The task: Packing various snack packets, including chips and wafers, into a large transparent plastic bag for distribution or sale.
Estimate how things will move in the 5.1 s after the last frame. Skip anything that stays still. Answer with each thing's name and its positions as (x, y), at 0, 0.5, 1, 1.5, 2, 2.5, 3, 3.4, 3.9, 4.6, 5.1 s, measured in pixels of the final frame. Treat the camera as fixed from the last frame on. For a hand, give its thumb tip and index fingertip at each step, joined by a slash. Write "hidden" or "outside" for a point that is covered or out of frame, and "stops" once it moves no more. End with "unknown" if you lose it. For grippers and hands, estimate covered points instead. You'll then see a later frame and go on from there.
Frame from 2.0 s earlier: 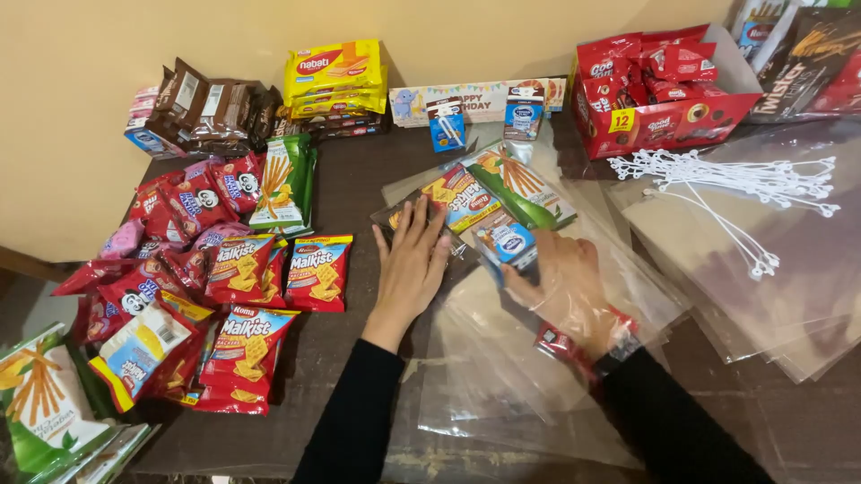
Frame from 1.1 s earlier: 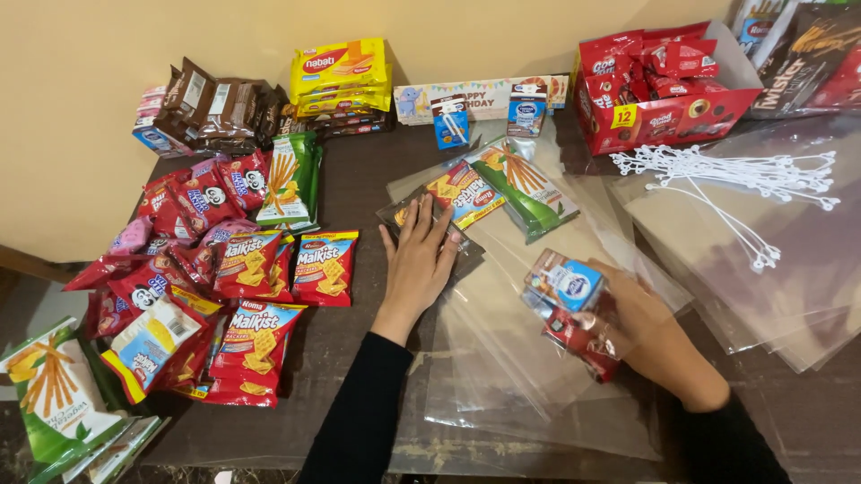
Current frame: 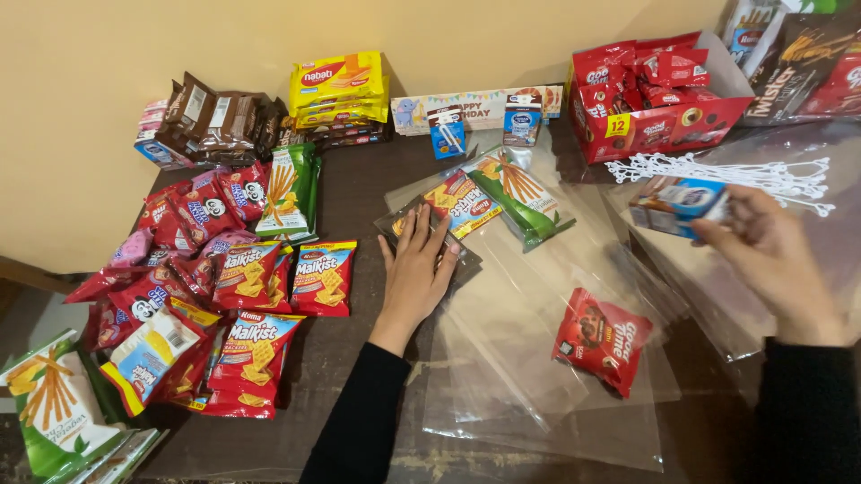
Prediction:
blue and brown milk carton: (679, 207) (664, 223) (667, 231) stops
red Good Time cookie packet: (601, 340) (601, 340) (601, 340) (609, 337) (722, 374) (776, 323) (769, 320) stops
left hand: (456, 246)/(450, 217) (457, 248)/(450, 216) (476, 259)/(466, 220) (475, 259)/(469, 227) (473, 259)/(469, 229) (498, 275)/(491, 233) (592, 400)/(604, 379) (591, 406)/(610, 366) (591, 383)/(602, 353) (590, 362)/(592, 356) (588, 365)/(596, 350)
right hand: (698, 229)/(702, 195) (675, 252)/(695, 212) (726, 304)/(711, 303) (613, 396)/(628, 328) (740, 424)/(754, 365) (772, 351)/(801, 319) (673, 401)/(661, 382) (645, 401)/(625, 361) (626, 405)/(611, 348) (617, 388)/(591, 340) (524, 319)/(510, 274)

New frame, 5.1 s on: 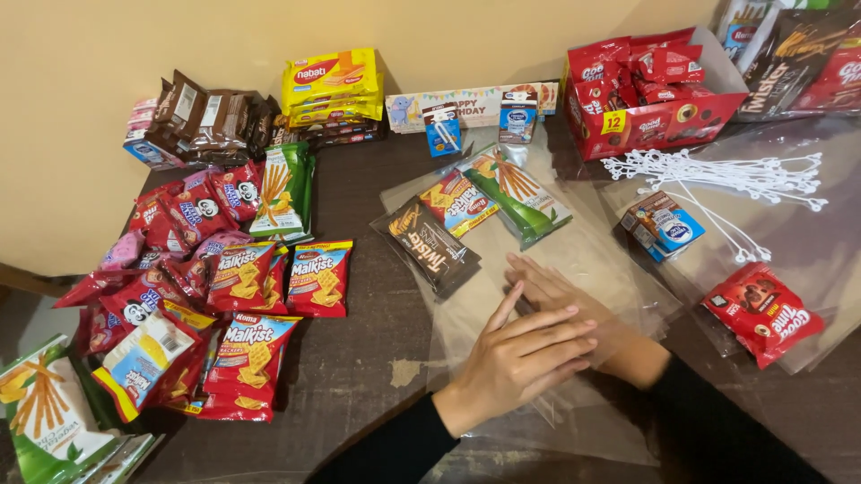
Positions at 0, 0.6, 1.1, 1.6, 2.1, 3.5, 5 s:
red Malkist cracker packet: (457, 203) (457, 203) (457, 203) (455, 201) (453, 202) (461, 209) (508, 258)
left hand: (583, 359)/(591, 344) (587, 365)/(599, 346) (450, 241)/(440, 209) (450, 244)/(434, 214) (452, 247)/(433, 215) stops
right hand: (519, 315)/(505, 270) (482, 287)/(462, 259) (488, 268)/(464, 239) (478, 261)/(461, 232) (477, 266)/(463, 233) (477, 260)/(469, 219) (530, 331)/(513, 287)

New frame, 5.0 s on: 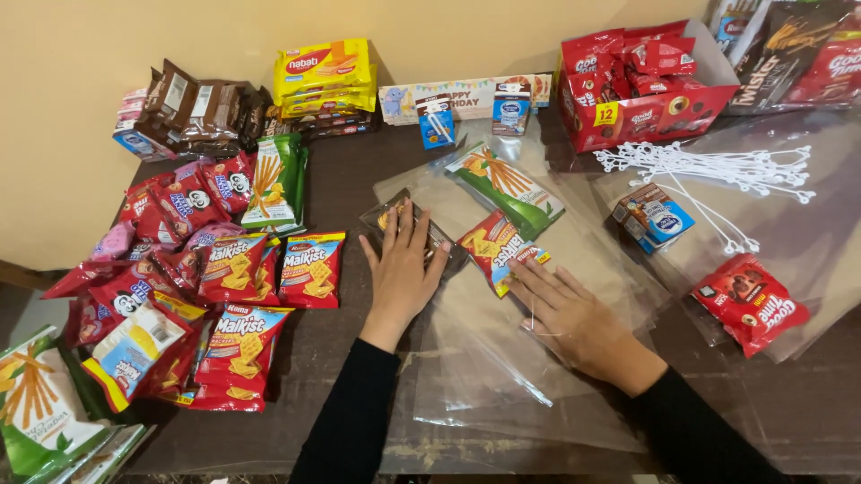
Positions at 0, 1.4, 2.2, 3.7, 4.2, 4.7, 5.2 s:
red Good Time cookie packet: (749, 304) (749, 304) (749, 304) (753, 309) (710, 387) (667, 402) (646, 386)
red Malkist cracker packet: (502, 251) (575, 329) (689, 200) (662, 202) stops
left hand: (447, 243)/(427, 208) (446, 244)/(426, 210) (444, 246)/(425, 210) (457, 247)/(437, 204) (580, 410)/(606, 338) (559, 395)/(575, 366) (564, 363)/(571, 354)
right hand: (523, 324)/(506, 280) (597, 372)/(597, 306) (696, 235)/(725, 184) (765, 314)/(807, 302) (730, 391)/(730, 348) (682, 393)/(666, 358) (673, 388)/(651, 345)

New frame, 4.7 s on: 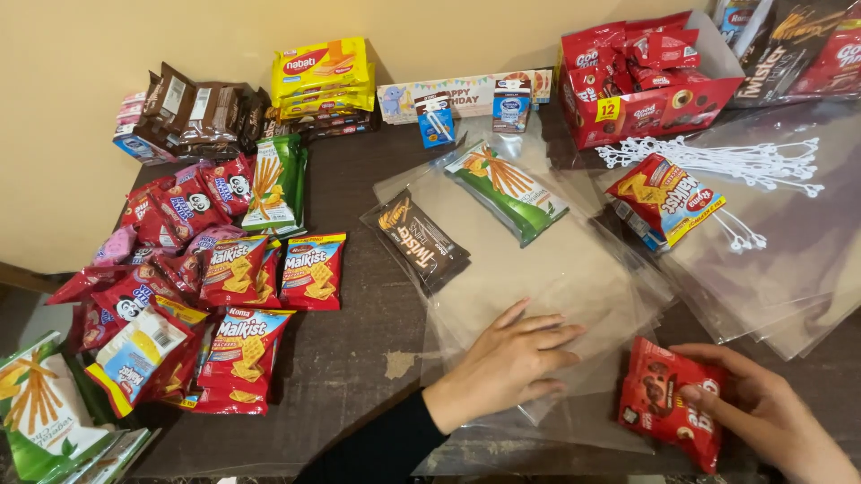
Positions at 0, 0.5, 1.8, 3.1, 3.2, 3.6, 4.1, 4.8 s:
red Good Time cookie packet: (671, 402) (649, 386) (557, 297) (497, 269) (489, 264) (465, 232) (460, 222) (448, 212)
left hand: (562, 395)/(578, 365) (567, 362)/(574, 354) (577, 356)/(583, 346) (579, 358)/(586, 350) (578, 359)/(583, 350) (579, 364)/(583, 356) (579, 366)/(584, 356) (527, 304)/(527, 285)
right hand: (687, 392)/(671, 356) (677, 387)/(655, 344) (579, 354)/(567, 303) (499, 298)/(504, 242) (494, 289)/(493, 240) (507, 260)/(470, 217) (468, 259)/(462, 218) (451, 259)/(442, 220)

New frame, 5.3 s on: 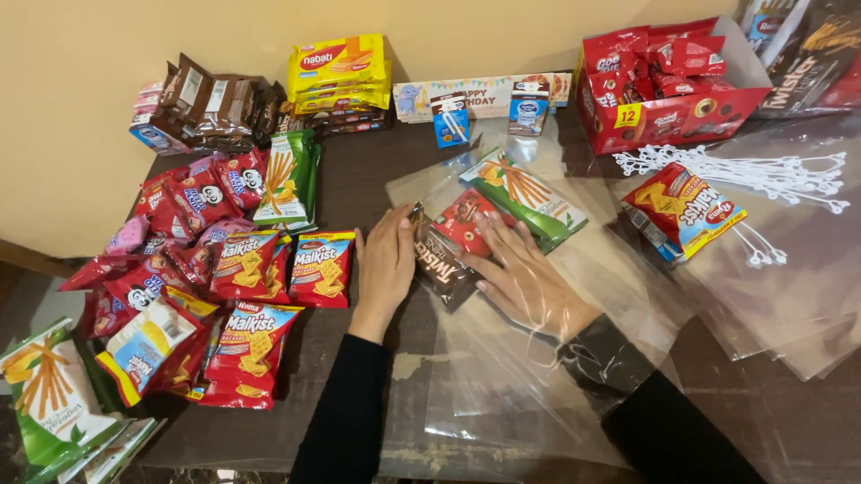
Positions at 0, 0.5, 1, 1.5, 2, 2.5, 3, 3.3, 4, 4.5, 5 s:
red Good Time cookie packet: (468, 223) (468, 222) (458, 215) (452, 212) (447, 213) (447, 204) (454, 209) stops
left hand: (406, 222)/(415, 208) (439, 239)/(423, 206) (442, 241)/(421, 204) (445, 241)/(424, 198) (449, 244)/(420, 202) (449, 246)/(424, 200) (451, 245)/(434, 200) (449, 250)/(442, 207) (445, 251)/(439, 204) (456, 256)/(440, 209) (455, 256)/(438, 208)
right hand: (480, 283)/(461, 259) (479, 285)/(461, 241) (457, 268)/(457, 225) (448, 258)/(447, 219) (461, 253)/(447, 223) (452, 244)/(442, 217) (469, 253)/(456, 223) (461, 260)/(455, 227) (458, 266)/(450, 227) (472, 285)/(466, 249) (515, 305)/(499, 261)

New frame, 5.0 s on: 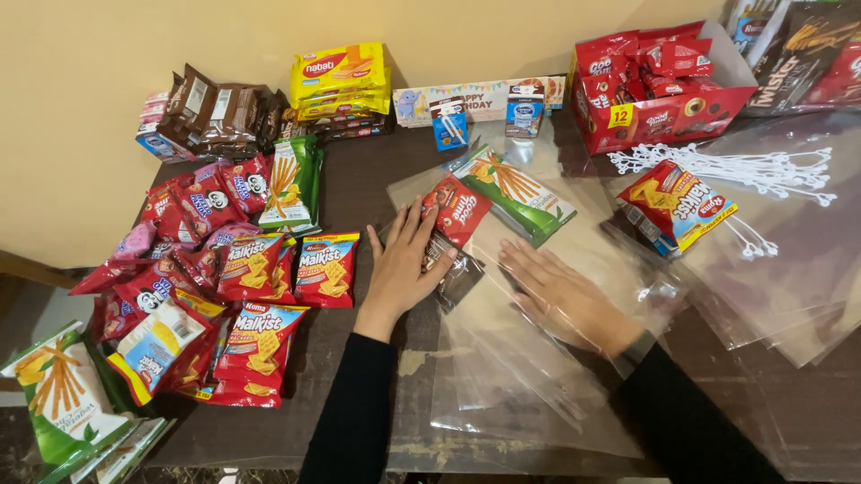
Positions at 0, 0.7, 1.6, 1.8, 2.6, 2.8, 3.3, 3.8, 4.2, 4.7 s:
red Malkist cracker packet: (677, 206) (677, 206) (729, 201) (738, 210) (740, 252) (754, 294) (753, 404) (651, 335) (656, 313) (578, 287)
left hand: (455, 253)/(438, 208) (454, 251)/(434, 203) (602, 407)/(609, 347) (585, 394)/(597, 362) (582, 343)/(593, 329) (580, 340)/(591, 328) (578, 336)/(591, 327) (581, 342)/(594, 331) (584, 344)/(599, 333) (587, 354)/(602, 340)
right hand: (516, 300)/(499, 258) (755, 228)/(739, 221) (758, 214)/(786, 200) (776, 208)/(790, 202) (773, 236)/(771, 209) (793, 272)/(770, 249) (780, 354)/(756, 369) (707, 335)/(662, 315) (717, 321)/(680, 304) (633, 337)/(599, 304)

